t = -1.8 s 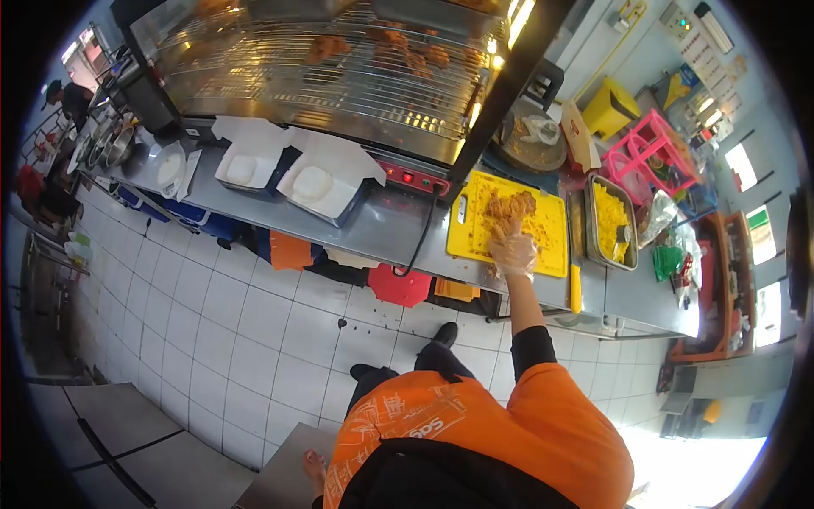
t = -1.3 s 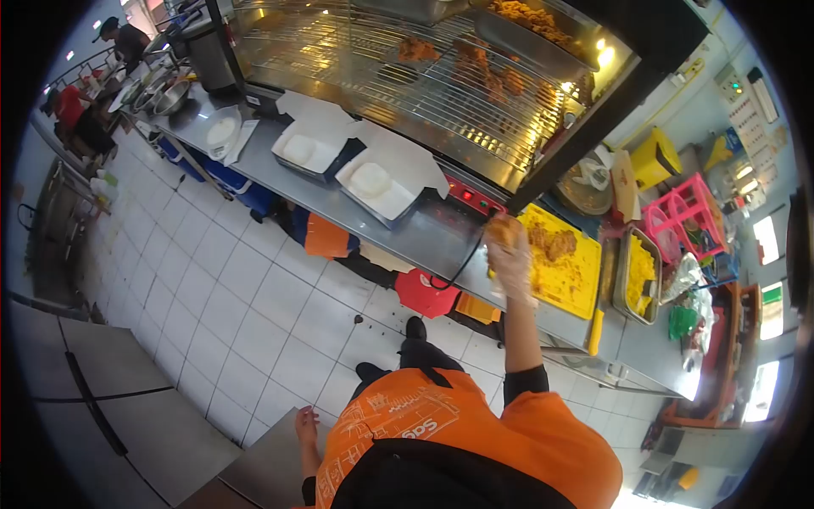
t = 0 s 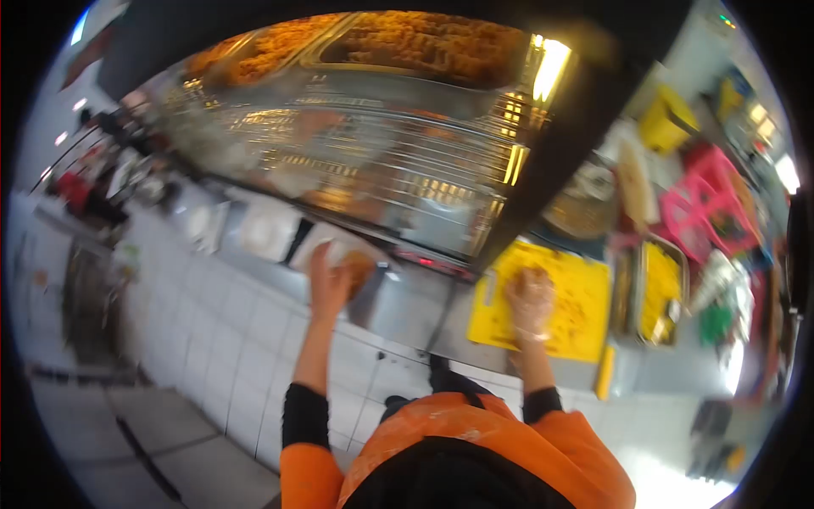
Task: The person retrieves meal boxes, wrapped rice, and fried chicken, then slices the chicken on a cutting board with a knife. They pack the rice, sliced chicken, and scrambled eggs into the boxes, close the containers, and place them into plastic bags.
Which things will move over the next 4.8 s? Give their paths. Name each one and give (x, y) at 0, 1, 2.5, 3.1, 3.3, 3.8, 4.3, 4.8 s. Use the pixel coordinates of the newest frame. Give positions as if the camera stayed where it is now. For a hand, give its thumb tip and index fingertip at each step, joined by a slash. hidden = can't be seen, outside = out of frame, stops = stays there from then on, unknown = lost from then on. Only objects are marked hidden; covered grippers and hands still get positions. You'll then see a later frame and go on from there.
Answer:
sliced fried chicken: (530, 282) (342, 272) hidden (278, 240) (278, 240) (278, 240) (278, 240) (285, 243)
paper order receipt: hidden hidden hidden (276, 369) (240, 361) (208, 315) (213, 238) (258, 212)
left hand: (345, 264)/(332, 246) (308, 324)/(288, 306) (361, 424)/(358, 413) (272, 373)/(285, 370) (239, 354)/(248, 346) (197, 307)/(201, 292) (221, 242)/(224, 231) (260, 221)/(265, 218)
right hand: (517, 281)/(526, 272) (299, 291)/(291, 271) (382, 340)/(384, 336) (255, 363)/(265, 368) (226, 361)/(237, 366) (224, 325)/(232, 327) (258, 287)/(270, 286) (359, 277)/(375, 276)

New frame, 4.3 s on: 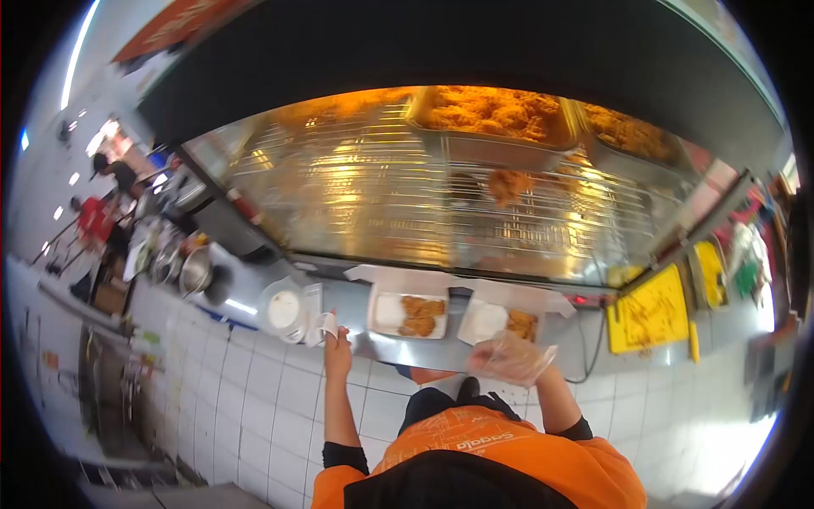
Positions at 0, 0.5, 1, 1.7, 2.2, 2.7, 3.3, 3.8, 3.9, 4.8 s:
paper meal box: (502, 321) (497, 325) (575, 441) (660, 447) (738, 392) (753, 313) stops
paper meal box: (408, 312) (416, 313) (569, 385) (714, 370) (741, 315) (742, 285) stops
sliced fried chicken: (521, 324) (512, 331) (577, 448) (656, 456) (734, 402) (751, 315) stops
sliced fried chicken: (421, 316) (428, 317) (571, 393) (710, 379) (743, 318) (743, 286) stops
wrapped rice ball: (488, 319) (485, 321) (564, 431) (657, 436) (735, 386) (747, 314) stops
paper order receipt: (327, 326) (375, 288) (560, 319) (726, 330) (737, 293) (735, 284) (713, 312) (705, 302) (705, 302) (707, 296)
gray measuring scoop: hidden hidden (722, 283) (722, 283) (722, 283) (722, 283) (722, 275) (726, 278) (723, 287) (723, 299)
left hand: (343, 330)/(339, 316) (382, 298)/(383, 294) (559, 332)/(552, 326) (723, 334)/(723, 332) (737, 298)/(735, 296) (737, 292)/(734, 287) (718, 312)/(711, 301) (712, 311)/(709, 296) stops
right hand: (477, 366)/(475, 363) (529, 329)/(538, 326) (593, 455)/(595, 449) (657, 468)/(658, 465) (735, 412)/(735, 410) (757, 315)/(756, 309) (731, 289)/(730, 271) (740, 281)/(738, 268) (737, 289)/(735, 278) (737, 298)/(734, 293)

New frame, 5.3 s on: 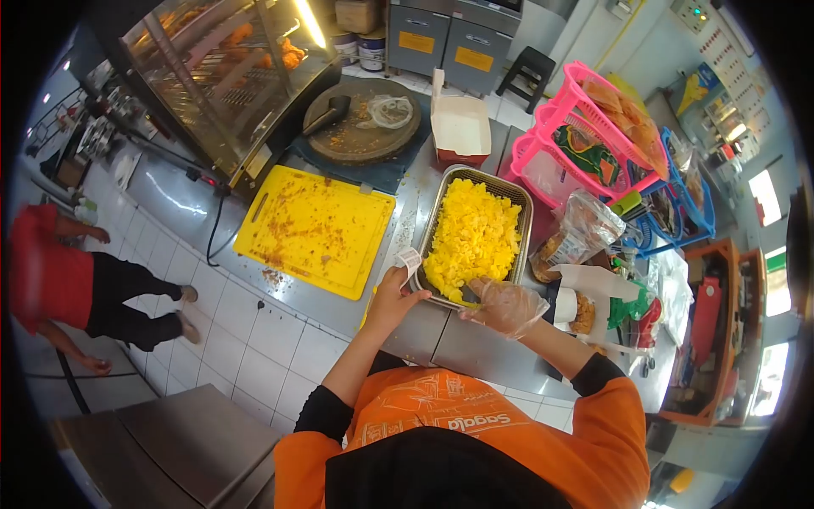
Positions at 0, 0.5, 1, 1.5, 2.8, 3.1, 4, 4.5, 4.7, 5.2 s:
paper meal box: (584, 365) (584, 365) (584, 365) (584, 365) (584, 365) (584, 365) (584, 365) (589, 363) (583, 360) (607, 374)
wrapped rice ball: (578, 358) (578, 358) (578, 358) (578, 358) (578, 358) (578, 358) (578, 358) (580, 354) (572, 348) (602, 370)
paper order receipt: (408, 261) (393, 298) (413, 362) (412, 355) (322, 271) (320, 279) (504, 316) (589, 354) (560, 343) (599, 367)
gray measuring scoop: (472, 293) (485, 280) (482, 261) (472, 259) (491, 247) (492, 240) (604, 371) (592, 401) (592, 408) (594, 410)
left hand: (431, 295)/(417, 260) (428, 310)/(405, 293) (437, 358)/(422, 346) (435, 353)/(422, 340) (346, 270)/(337, 255) (342, 277)/(333, 261) (515, 336)/(515, 330) (576, 368)/(592, 353) (564, 371)/(580, 353) (593, 383)/(621, 359)
right hand: (471, 311)/(477, 290) (498, 301)/(503, 281) (505, 271)/(500, 266) (490, 266)/(489, 258) (491, 258)/(495, 233) (488, 254)/(498, 227) (604, 384)/(616, 356) (599, 413)/(610, 397) (601, 418)/(609, 406) (603, 420)/(611, 411)

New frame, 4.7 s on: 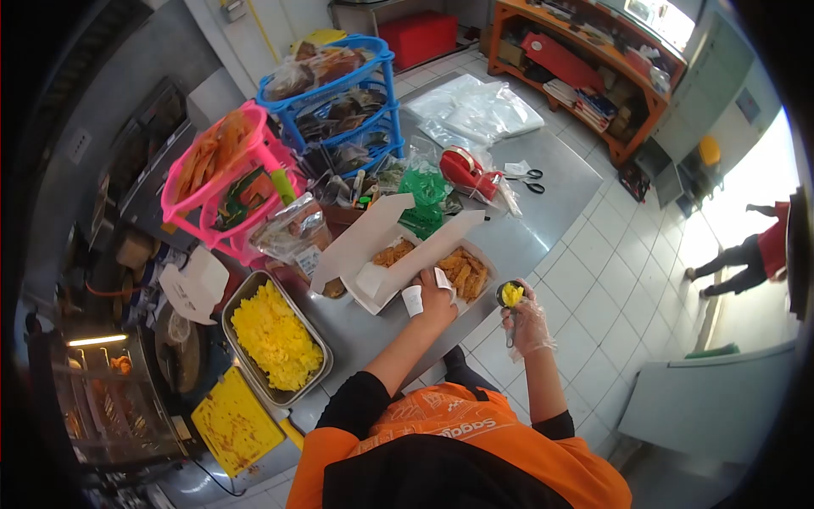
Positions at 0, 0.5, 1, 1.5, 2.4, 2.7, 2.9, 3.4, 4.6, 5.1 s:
wrapped rice ball: (432, 285) (448, 287) (434, 289) (441, 300) (448, 291) stops
paper order receipt: (415, 299) (436, 295) (427, 319) (445, 324) (435, 312) (432, 308) (436, 318) (335, 370) (277, 406) (274, 406)
gray measuring scoop: (511, 295) (517, 291) (515, 294) (518, 297) (494, 287) (492, 286) (473, 289) (451, 300) (307, 363) (312, 367)
left hand: (449, 307)/(442, 280) (456, 304)/(446, 262) (441, 296)/(442, 272) (435, 307)/(461, 304) (433, 325)/(429, 315) (433, 330)/(434, 313) (431, 336)/(435, 318) (355, 371)/(366, 350) (284, 403)/(276, 406) (282, 405)/(277, 406)
right hand: (516, 305)/(517, 280) (526, 299)/(528, 278) (526, 301)/(527, 281) (531, 304)/(534, 287) (502, 303)/(509, 276) (497, 303)/(503, 273) (478, 312)/(486, 271) (467, 319)/(447, 294) (296, 375)/(283, 370) (295, 378)/(282, 373)

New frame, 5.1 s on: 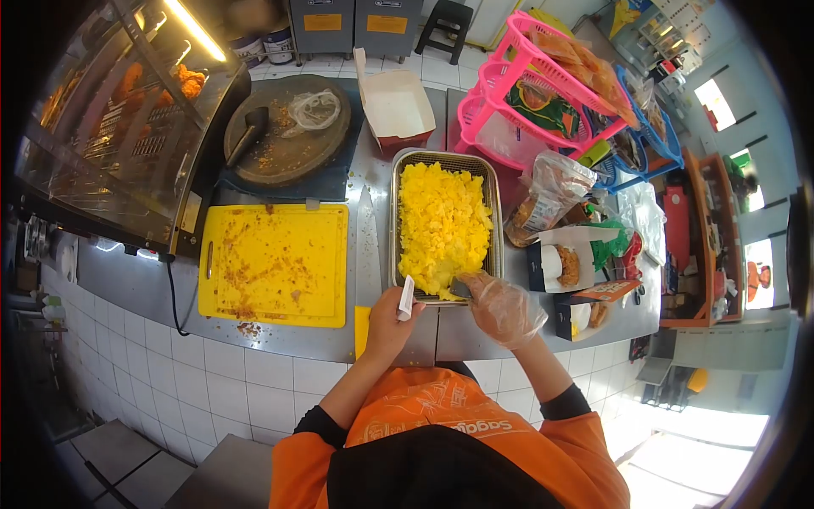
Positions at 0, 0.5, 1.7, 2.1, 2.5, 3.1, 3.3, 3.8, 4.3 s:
paper order receipt: (406, 298) (394, 294) (567, 266) (435, 322) (467, 369) (441, 333) (375, 232) (256, 242) (349, 329)
gray measuring scoop: (462, 288) (442, 290) (564, 273) (586, 247) (459, 251) stops
left hand: (422, 305)/(410, 300) (420, 307)/(411, 301) (555, 281)/(561, 273) (463, 329)/(474, 322) (487, 381)/(502, 328) (419, 308)/(421, 267) (369, 228)/(357, 199) (276, 239)/(266, 221) (362, 324)/(341, 284)
right hand: (476, 294)/(468, 279) (438, 307)/(450, 288) (582, 290)/(577, 260) (594, 272)/(596, 242) (489, 233)/(505, 191) (439, 330)/(451, 280) (568, 311)/(555, 297) (595, 208)/(600, 201) (650, 206)/(650, 198)

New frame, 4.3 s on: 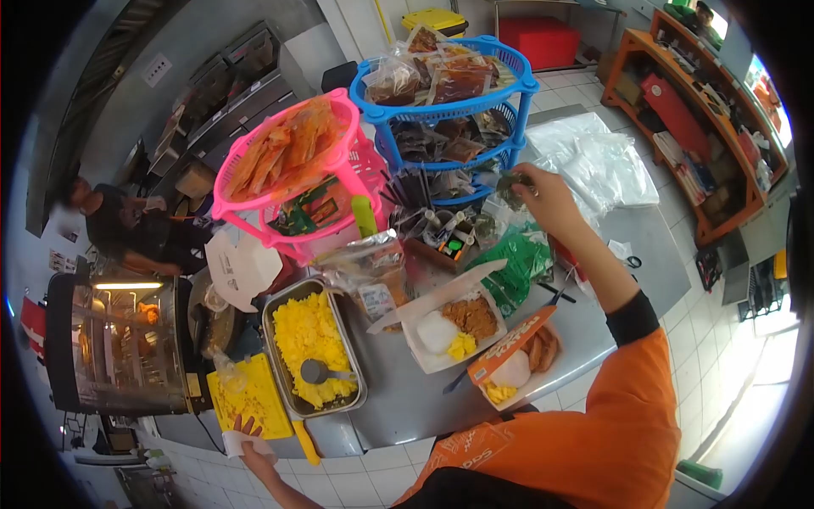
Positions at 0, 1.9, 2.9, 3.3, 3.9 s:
paper order receipt: (246, 444) hidden (382, 479) (435, 405) (402, 403)
green sauce packet: (511, 188) (516, 354) stops
green sauce packet: (515, 192) (451, 351) stops
brown sauce packet: hidden (392, 84) (447, 330) stops
left hand: (248, 441)/(238, 419) outside (377, 484)/(364, 452) (431, 409)/(417, 386) (417, 422)/(403, 396)
right hand: (517, 191)/(514, 178) (410, 70)/(410, 68) (481, 335)/(501, 328) (570, 312)/(573, 304) (585, 353)/(581, 336)

